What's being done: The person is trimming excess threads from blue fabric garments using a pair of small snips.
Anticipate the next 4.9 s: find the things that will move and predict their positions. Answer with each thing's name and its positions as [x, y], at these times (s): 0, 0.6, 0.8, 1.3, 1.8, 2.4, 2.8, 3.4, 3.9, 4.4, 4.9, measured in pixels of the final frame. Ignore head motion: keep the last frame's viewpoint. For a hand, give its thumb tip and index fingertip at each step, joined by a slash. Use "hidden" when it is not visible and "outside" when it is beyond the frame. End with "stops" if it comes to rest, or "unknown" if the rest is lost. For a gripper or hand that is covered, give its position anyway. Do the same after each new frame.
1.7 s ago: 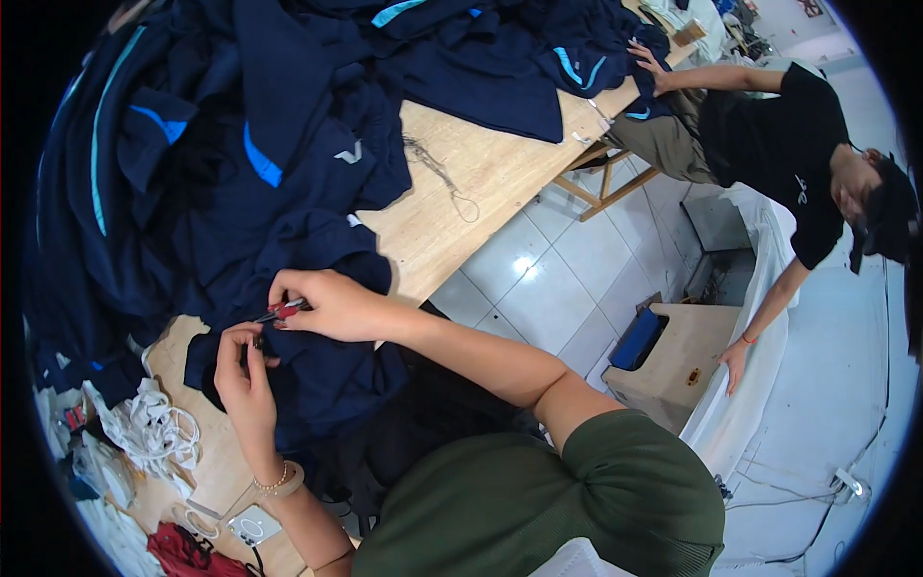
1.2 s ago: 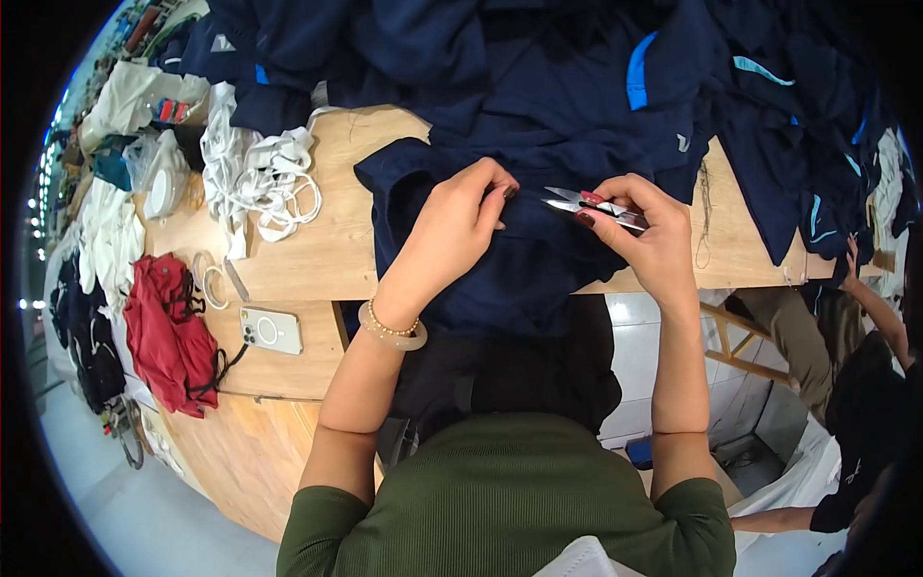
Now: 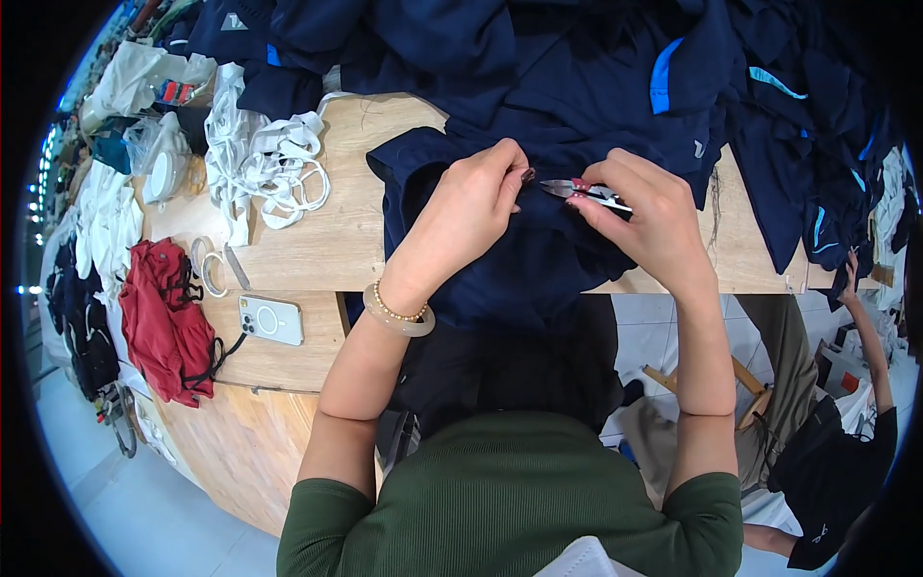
red-handled thread snips: [584, 190] [627, 159] [618, 157] [591, 203] [593, 213] [590, 214] [589, 213] [574, 187] [597, 185] [584, 192] [588, 192]
navy shorts with gray inner label: [508, 242] [516, 235] [518, 237] [527, 236] [524, 242] [527, 245] [528, 245] [523, 239] stops
left hand: [521, 170]/[517, 172] [481, 171]/[479, 173] [529, 201]/[520, 192] [431, 163]/[432, 163] [512, 201]/[506, 194] [524, 211]/[520, 199] [528, 202]/[527, 197] [504, 184]/[506, 183] [506, 172]/[511, 176] [522, 161]/[521, 169] [525, 155]/[521, 164]
right hand: [582, 203]/[604, 189] [632, 164]/[634, 157] [611, 169]/[597, 170] [560, 213]/[561, 199] [561, 223]/[560, 206] [562, 226]/[559, 207] [560, 224]/[558, 207] [566, 199]/[568, 183] [593, 199]/[604, 173] [586, 206]/[596, 184] [589, 205]/[599, 183]

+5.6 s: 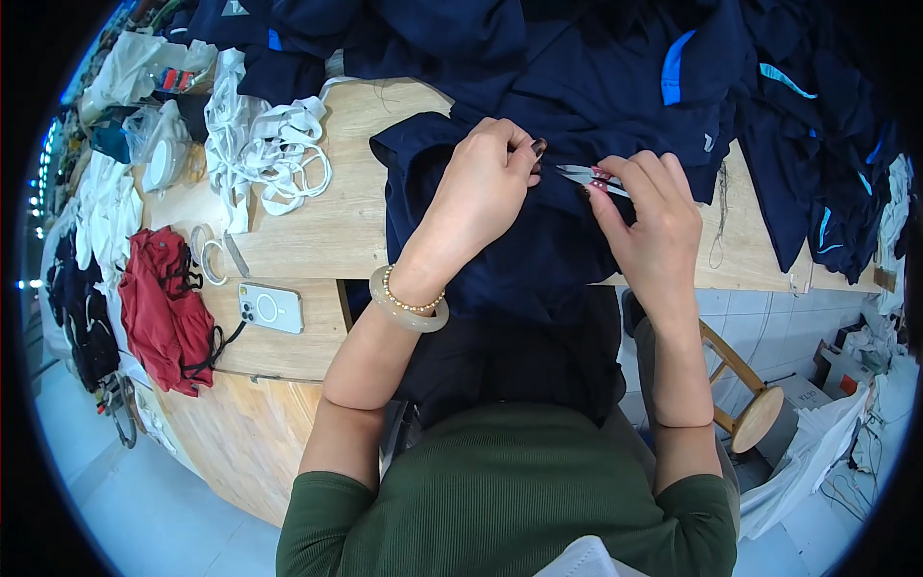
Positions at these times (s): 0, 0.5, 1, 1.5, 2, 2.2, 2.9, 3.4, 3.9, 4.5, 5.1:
red-handled thread snips: [597, 177] [590, 173] [591, 169] [673, 167] [633, 200] [625, 205] [622, 202] [671, 219] [762, 186] [781, 167] [715, 155]
navy shorts with gray inner label: [526, 228] [527, 228] [528, 228] [527, 225] [522, 216] [526, 214] [526, 219] [525, 224] [529, 207] [534, 190] [510, 204]
left hand: [533, 143]/[528, 152] [534, 142]/[530, 152] [525, 138]/[525, 147] [432, 143]/[429, 109] [551, 217]/[564, 230] [552, 208]/[560, 220] [559, 237]/[569, 259] [422, 168]/[412, 126] [298, 151]/[320, 139] [294, 133]/[316, 121] [345, 148]/[375, 132]
right hand: [600, 189]/[612, 170] [593, 186]/[604, 165] [598, 176]/[607, 157] [663, 173]/[663, 160] [595, 206]/[601, 196] [592, 203]/[594, 184] [592, 203]/[595, 194] [654, 222]/[664, 195] [752, 182]/[742, 171] [768, 166]/[767, 144] [693, 160]/[689, 138]

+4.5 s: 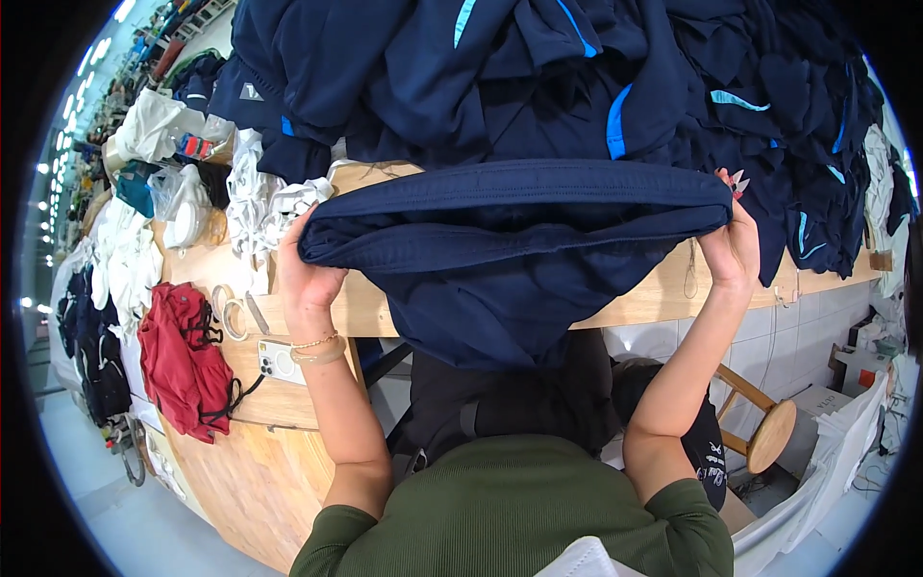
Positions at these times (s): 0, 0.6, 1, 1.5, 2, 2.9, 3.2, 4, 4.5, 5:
red-handled thread snips: [737, 186] [675, 192] [661, 203] [687, 210] [654, 220] [632, 225] [582, 243] [590, 222] [574, 250] [565, 246]
navy shorts with gray inner label: [508, 252] [494, 267] [494, 270] [500, 269] [496, 275] [505, 279] [518, 282] [491, 269] [484, 266] [483, 268]
left hand: [307, 211]/[325, 201] [351, 224]/[375, 210] [348, 230]/[374, 217] [314, 240]/[333, 225] [334, 227]/[343, 223] [518, 250]/[524, 257] [520, 241]/[525, 255] [538, 275]/[542, 283] [541, 280]/[545, 289] [541, 281]/[544, 292]
right hand: [725, 189]/[721, 168] [655, 201]/[649, 182] [637, 214]/[641, 228] [673, 223]/[667, 207] [642, 229]/[637, 220] [611, 233]/[606, 228] [568, 249]/[568, 244] [597, 223]/[586, 239] [584, 249]/[592, 263] [576, 247]/[584, 259]

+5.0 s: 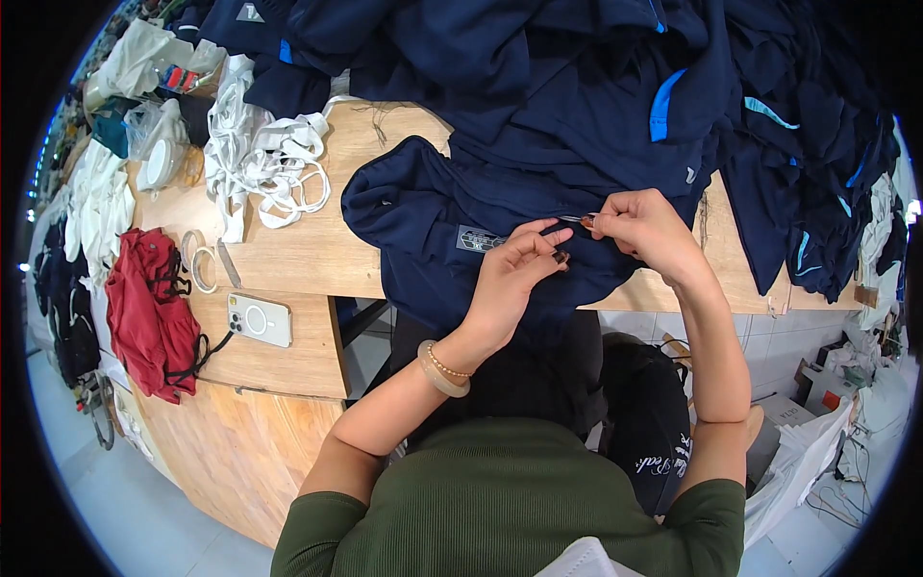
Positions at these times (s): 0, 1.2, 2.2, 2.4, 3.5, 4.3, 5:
red-handled thread snips: [584, 221] [578, 215] [607, 227] [600, 225] [734, 222] [701, 212] [666, 274]
navy shorts with gray inner label: [490, 231] [488, 232] [493, 234] [493, 235] [503, 239] [516, 240] [500, 240]
left hand: [554, 254]/[557, 266] [547, 257]/[558, 269] [560, 270]/[569, 282] [562, 275]/[571, 286] [583, 358]/[565, 349] [647, 227]/[652, 204] [605, 248]/[610, 252]
right hand: [597, 224]/[601, 237] [586, 218]/[596, 230] [613, 226]/[615, 247] [603, 224]/[605, 245] [744, 213]/[715, 207] [677, 207]/[672, 203] [679, 272]/[657, 286]

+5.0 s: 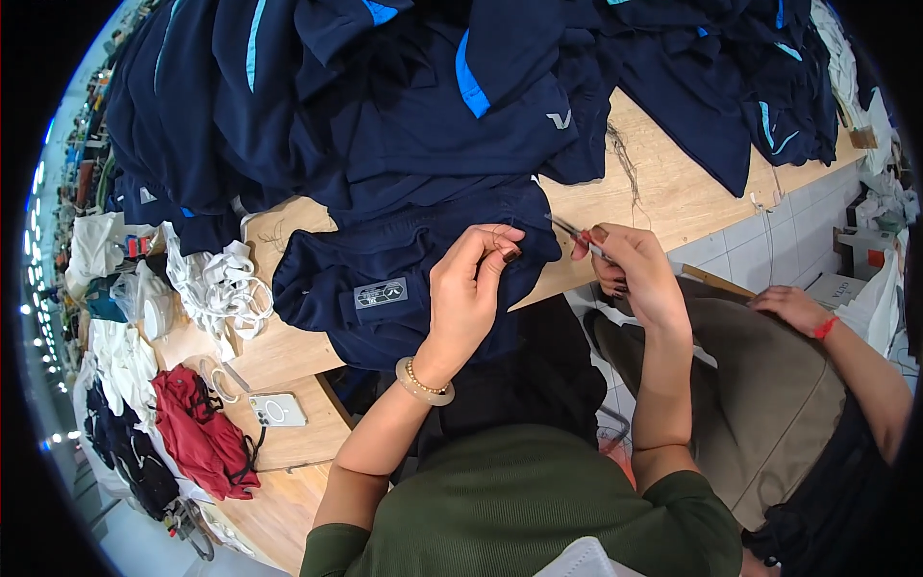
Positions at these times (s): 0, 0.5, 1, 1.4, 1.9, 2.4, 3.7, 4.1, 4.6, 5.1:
red-handled thread snips: [584, 239] [567, 246] [562, 243] [603, 218] [658, 191] [576, 201] [452, 194] [389, 204] [361, 200] [371, 254]
left hand: [500, 246]/[506, 247] [506, 251]/[511, 251] [508, 252]/[511, 251] [547, 318]/[559, 309] [534, 350]/[531, 341] [307, 285]/[287, 274] [314, 254]/[307, 243] [333, 253]/[323, 245] [332, 253]/[331, 251] [345, 275]/[344, 275]
right hand: [598, 231]/[580, 256] [579, 243]/[569, 270] [574, 235]/[564, 265] [623, 205]/[599, 232] [629, 190]/[628, 181] [550, 218]/[552, 181] [447, 209]/[447, 193] [390, 215]/[404, 217] [365, 203]/[379, 213] [374, 252]/[392, 260]

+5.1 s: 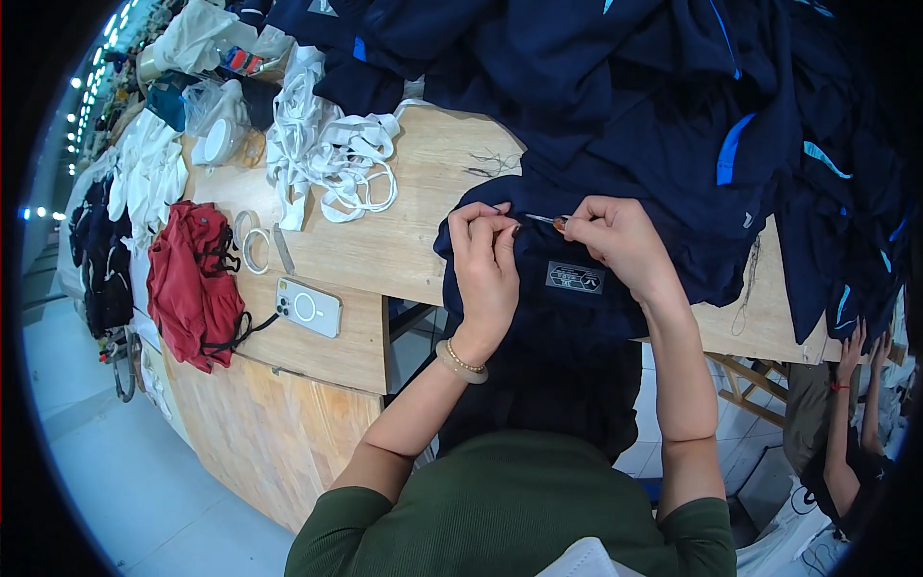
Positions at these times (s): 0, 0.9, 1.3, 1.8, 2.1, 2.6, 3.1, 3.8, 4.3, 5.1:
red-handled thread snips: [555, 222] [546, 228] [546, 229] [544, 227] [544, 225] [542, 228] [535, 181] [544, 180] [549, 164] [533, 167]
left hand: [509, 223]/[509, 222] [522, 241]/[521, 236] [520, 242]/[518, 235] [519, 241]/[518, 235] [516, 239]/[517, 234] [522, 243]/[524, 238] [518, 244]/[512, 234] [501, 205]/[503, 197] [492, 166]/[492, 171] [494, 163]/[494, 164]
right hand: [562, 222]/[571, 239] [552, 231]/[569, 246] [557, 233]/[570, 248] [551, 228]/[566, 242] [549, 228]/[563, 240] [555, 229]/[569, 244] [525, 194]/[534, 185] [526, 192]/[530, 204] [556, 176]/[569, 160] [549, 174]/[549, 152]

